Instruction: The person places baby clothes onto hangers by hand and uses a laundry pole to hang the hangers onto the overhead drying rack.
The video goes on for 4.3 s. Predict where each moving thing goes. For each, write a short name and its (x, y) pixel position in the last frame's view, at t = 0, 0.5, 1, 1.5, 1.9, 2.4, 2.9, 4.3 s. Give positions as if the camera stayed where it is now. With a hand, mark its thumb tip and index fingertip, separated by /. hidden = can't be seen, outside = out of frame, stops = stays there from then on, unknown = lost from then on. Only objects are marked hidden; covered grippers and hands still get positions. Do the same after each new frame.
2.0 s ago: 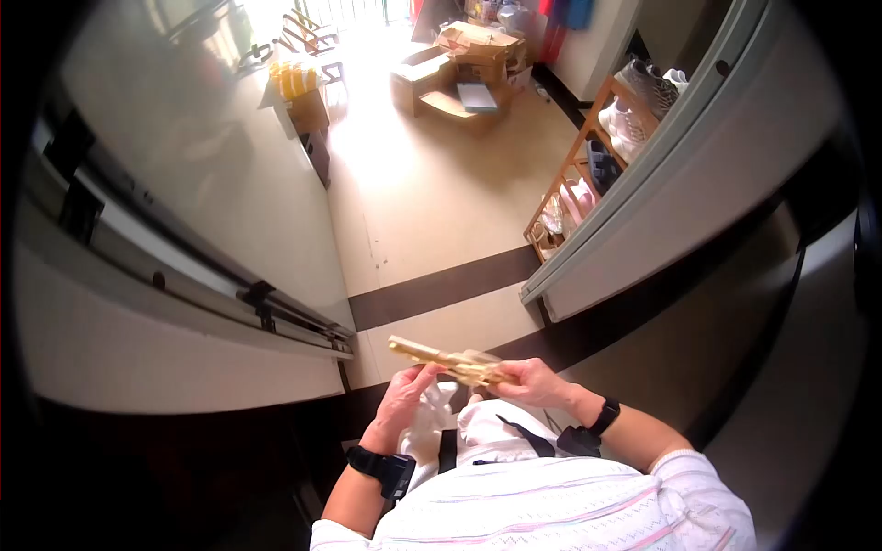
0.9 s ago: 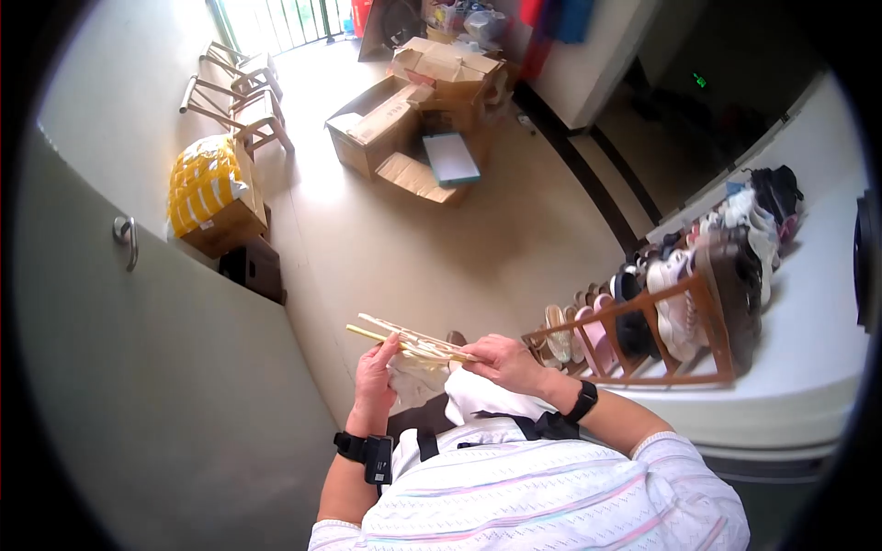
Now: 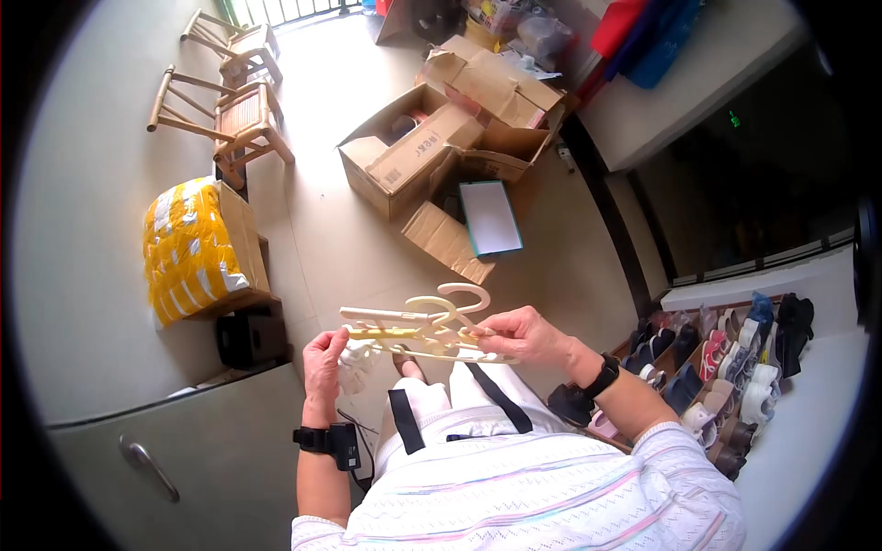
yellow plastic hanger: (430, 333) (416, 197) (411, 142) (387, 125) (376, 137) (342, 127) (294, 90) (248, 64)
pale pink plastic hanger: (444, 318) (428, 181) (422, 133) (395, 123) (407, 125) (370, 96) (326, 72) (249, 61)
white patterned baby cloth: (361, 365) (362, 232) (330, 158) (311, 142) (300, 147) (271, 152) (236, 140) (205, 106)
left hand: (345, 329)/(353, 336) (347, 219)/(351, 234) (320, 165)/(325, 179) (298, 147)/(300, 162) (285, 147)/(288, 163) (252, 150)/(258, 164) (225, 132)/(232, 142) (212, 100)/(215, 102)
right hand: (483, 341)/(473, 336) (454, 191)/(452, 199) (449, 137)/(447, 146) (415, 113)/(416, 133) (423, 123)/(424, 140) (389, 97)/(392, 106) (343, 71)/(346, 76) (250, 58)/(254, 60)

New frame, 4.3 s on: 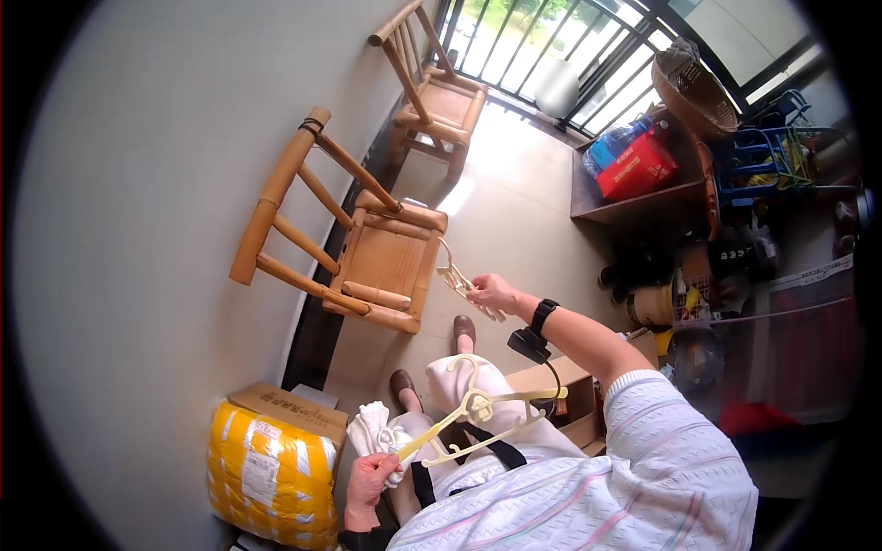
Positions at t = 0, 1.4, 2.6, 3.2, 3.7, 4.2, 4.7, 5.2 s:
yellow plastic hanger: (475, 405) (465, 317) (656, 218) (658, 200) (652, 184) (659, 209) (663, 194) (629, 159)
pale pink plastic hanger: (462, 282) (400, 246) stops
white patterned baby cloth: (375, 434) (382, 350) (621, 211) (622, 182) (625, 173) (626, 174) (628, 168) (626, 165)
left hand: (395, 456)/(400, 465) (410, 393)/(402, 387) (613, 184)/(612, 200) (624, 174)/(616, 190) (600, 115)/(605, 149) (622, 149)/(614, 175) (613, 114)/(613, 158) (631, 154)/(618, 151)
right hand: (469, 293)/(471, 293) (468, 303)/(464, 314) (660, 221)/(645, 226) (669, 190)/(647, 190) (673, 198)/(651, 204) (670, 214)/(654, 227) (670, 199)/(652, 195) (642, 156)/(619, 163)

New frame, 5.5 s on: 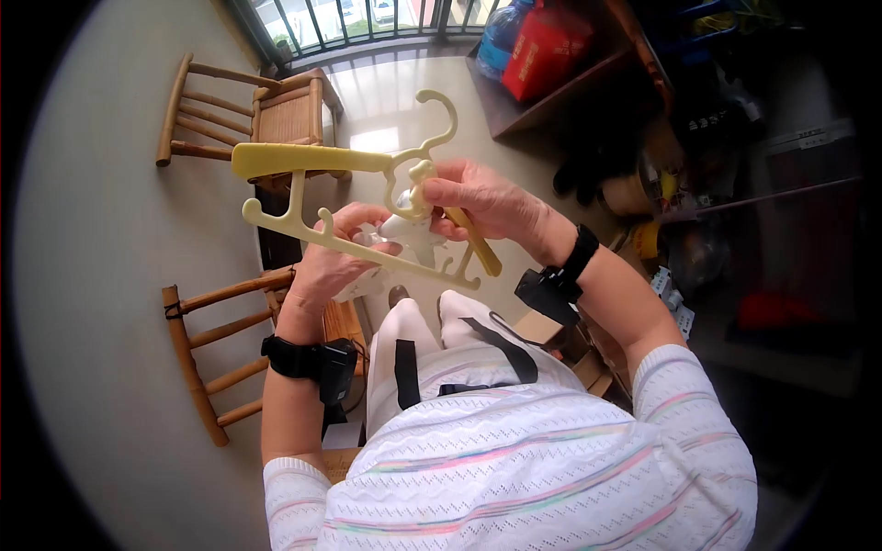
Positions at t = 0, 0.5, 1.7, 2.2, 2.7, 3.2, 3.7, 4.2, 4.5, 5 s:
yellow plastic hanger: (411, 182) (535, 88) (443, 211) (482, 191) (479, 181) (473, 166) (518, 141) (496, 150) (474, 161) (450, 176)
pale yellow bib with blue trim: (411, 234) (465, 134) (448, 259) (454, 239) (455, 241) (460, 237) (450, 199) (461, 237) (455, 233) (442, 249)
white patterned baby cloth: (361, 275) (365, 269) (429, 281) (342, 235) (404, 263) (396, 265) (371, 236) (397, 249) (411, 256) (403, 255)
left hand: (398, 249)/(393, 218) (456, 244)/(451, 222) (458, 255)/(468, 248) (423, 251)/(420, 243) (423, 230)/(431, 217) (429, 220)/(432, 206) (376, 200)/(374, 193) (397, 215)/(403, 188) (418, 214)/(423, 200) (424, 213)/(424, 209)
right hand: (427, 179)/(409, 196) (590, 74)/(544, 93) (465, 240)/(453, 196) (485, 207)/(476, 190) (484, 207)/(477, 186) (477, 199)/(472, 172) (517, 170)/(515, 145) (499, 184)/(495, 159) (474, 199)/(471, 175) (450, 216)/(449, 189)

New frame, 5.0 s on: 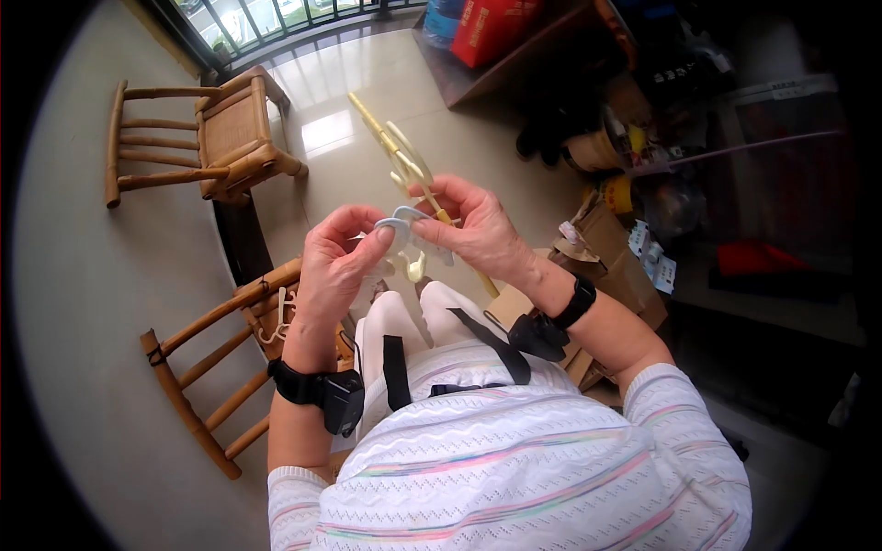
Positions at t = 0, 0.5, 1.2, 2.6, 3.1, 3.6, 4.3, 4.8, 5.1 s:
yellow plastic hanger: (411, 176) (393, 198) (398, 207) (421, 175) (399, 201) (390, 235) (387, 243) (384, 255) (381, 260)
pale yellow bib with blue trim: (413, 262) (417, 263) (414, 269) (422, 252) (411, 257) (399, 284) (406, 297) (399, 306) (384, 298)
white patterned baby cloth: (372, 275) (380, 279) (374, 290) (379, 284) (359, 223) (356, 242) (336, 242) (344, 234) (363, 237)
left hand: (387, 225)/(386, 219) (398, 247)/(402, 231) (388, 243)/(393, 239) (401, 249)/(397, 235) (395, 263)/(383, 254) (405, 297)/(401, 265) (388, 318)/(388, 303) (392, 319)/(384, 294) (397, 315)/(393, 274)
right hand: (417, 223)/(412, 190) (416, 233)/(408, 203) (422, 248)/(403, 211) (431, 210)/(419, 185) (427, 237)/(410, 201) (446, 272)/(411, 248) (444, 285)/(409, 258) (445, 296)/(409, 269) (441, 297)/(403, 269)

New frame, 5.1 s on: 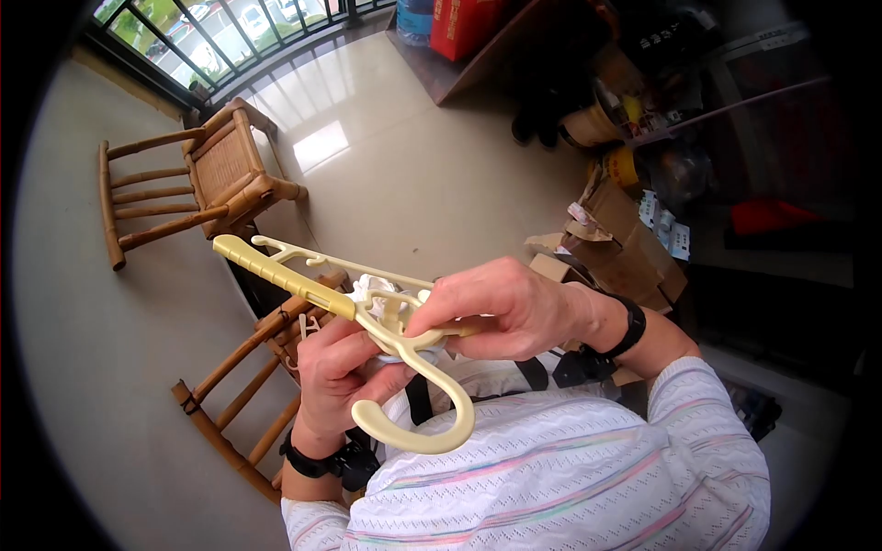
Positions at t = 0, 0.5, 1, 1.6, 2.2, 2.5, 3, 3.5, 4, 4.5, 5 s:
yellow plastic hanger: (390, 317) (380, 285) (381, 258) (416, 209) (405, 290) (435, 293) (406, 261) (392, 261) (467, 170) (584, 99) (629, 54)
pale yellow bib with blue trim: (400, 351) (411, 329) (409, 309) (434, 283) (431, 264) (458, 267) (434, 238) (434, 238) (485, 160) (612, 106) (635, 71)
white patterned baby cloth: (368, 292) (366, 302) (370, 310) (358, 302) (371, 331) (351, 314) (336, 305) (300, 312) (400, 226) (544, 105) (577, 45)
left hand: (415, 362)/(404, 325) (417, 338)/(414, 308) (414, 330)/(410, 287) (400, 302)/(392, 287) (389, 253)/(391, 235) (371, 255)/(355, 246) (313, 231)/(309, 204) (326, 269)/(324, 257) (386, 157)/(386, 169) (548, 49)/(538, 59) (587, 35)/(586, 26)
right hand: (456, 341)/(414, 325) (441, 334)/(397, 301) (426, 296)/(393, 268) (456, 238)/(430, 221) (441, 304)/(436, 285) (485, 298)/(461, 289) (470, 255)/(446, 260) (448, 247)/(421, 261) (552, 122)/(520, 132) (646, 112)/(642, 95) (668, 88)/(666, 85)

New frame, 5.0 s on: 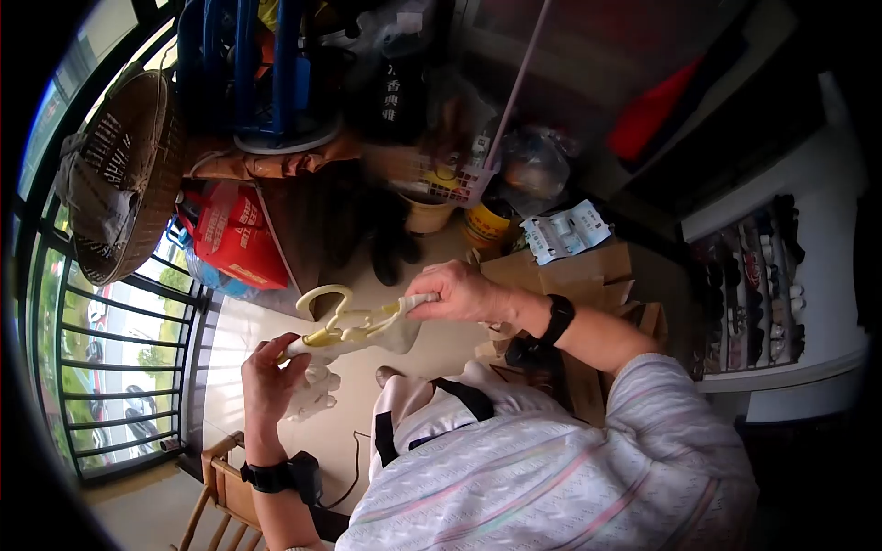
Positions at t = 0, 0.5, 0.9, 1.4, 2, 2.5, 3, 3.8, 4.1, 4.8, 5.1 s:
yellow plastic hanger: (350, 325) (330, 219) (294, 172) (147, 165) hidden hidden hidden hidden hidden hidden hidden
pale yellow bib with blue trim: (372, 337) (351, 242) (337, 168) (204, 167) hidden hidden hidden hidden hidden hidden hidden
white patterned baby cloth: (313, 390) (294, 290) (318, 256) (267, 299) (129, 525) hidden hidden hidden hidden hidden outside
pink forked laundry pole: (521, 76) (521, 76) (546, 8) outside (75, 285) (62, 375) (168, 512) (170, 532) (165, 530) hidden hidden
left hand: (306, 358)/(297, 335) (275, 264)/(274, 251) (261, 223)/(251, 213) (140, 267)/(147, 277) unknown
right hand: (415, 314)/(412, 301) (414, 204)/(402, 193) (515, 53)/(527, 51) (500, 24)/(497, 29) (347, 226)/(355, 224) (275, 292)/(283, 293) (292, 338)/(301, 341) (290, 324)/(298, 318) (276, 331)/(279, 333) (210, 400)/(215, 405) (147, 482)/(137, 486)

